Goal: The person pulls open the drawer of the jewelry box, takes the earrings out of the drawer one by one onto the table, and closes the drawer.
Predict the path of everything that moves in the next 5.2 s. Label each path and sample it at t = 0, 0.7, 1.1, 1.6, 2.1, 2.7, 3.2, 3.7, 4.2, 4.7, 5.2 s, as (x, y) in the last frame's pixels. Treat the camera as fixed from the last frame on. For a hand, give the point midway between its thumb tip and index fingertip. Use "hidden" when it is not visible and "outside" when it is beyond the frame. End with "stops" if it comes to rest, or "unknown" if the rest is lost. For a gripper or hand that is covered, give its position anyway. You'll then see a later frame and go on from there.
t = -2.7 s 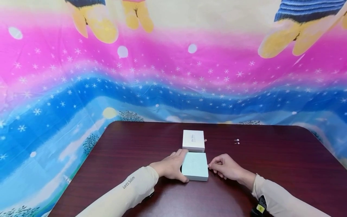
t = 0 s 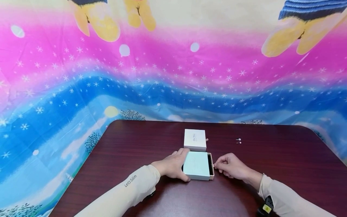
jewelry box drawer with black lining: (210, 166) (211, 166) (212, 166) (213, 166) (214, 166) (214, 166) (215, 166) (216, 166) (217, 166) stops
right hand: (217, 169) (219, 168) (221, 169) (222, 170) (223, 170) (224, 169) (226, 169) (227, 169) (228, 169) (231, 169) (233, 170)

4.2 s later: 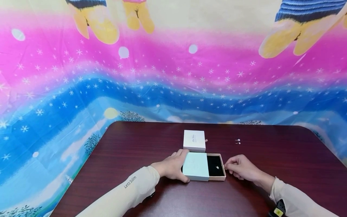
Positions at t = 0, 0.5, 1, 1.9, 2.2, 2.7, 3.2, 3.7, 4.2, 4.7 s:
right hand: (227, 169) (230, 170) (232, 170) (236, 171) (236, 171) (237, 170) (238, 167) (242, 163) (242, 159) (237, 160)

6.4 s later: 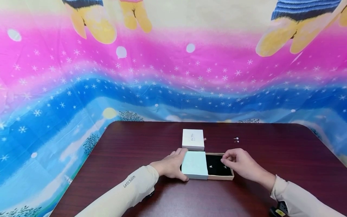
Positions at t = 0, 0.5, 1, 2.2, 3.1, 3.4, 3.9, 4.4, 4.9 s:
right hand: (224, 163) (220, 165) (216, 166) (213, 167) (214, 168) (214, 168) (215, 168) (216, 166) (216, 165)

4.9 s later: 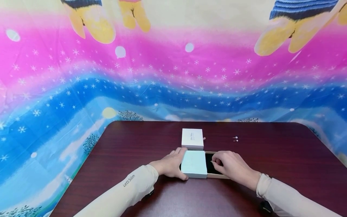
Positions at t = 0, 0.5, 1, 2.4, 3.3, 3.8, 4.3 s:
silver star earring: (211, 161) (213, 159) (216, 158) (226, 154) (231, 152) (236, 152) (238, 152)
right hand: (215, 164) (216, 162) (219, 160) (230, 157) (236, 156) (240, 155) (242, 155)

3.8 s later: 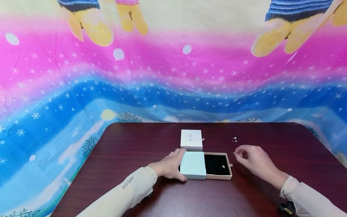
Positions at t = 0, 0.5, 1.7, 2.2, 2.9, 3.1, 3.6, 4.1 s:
silver star earring: (234, 153) (237, 152) (240, 155) (241, 157) (242, 158) stops
right hand: (238, 155) (241, 155) (243, 157) (245, 159) stops

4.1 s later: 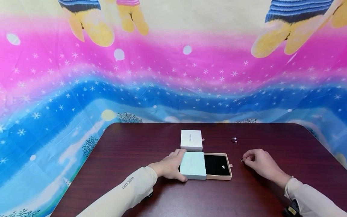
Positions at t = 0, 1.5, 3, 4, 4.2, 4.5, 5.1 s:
right hand: (246, 160) (242, 158) (233, 162) (228, 164) (228, 165) (228, 167) (226, 168)

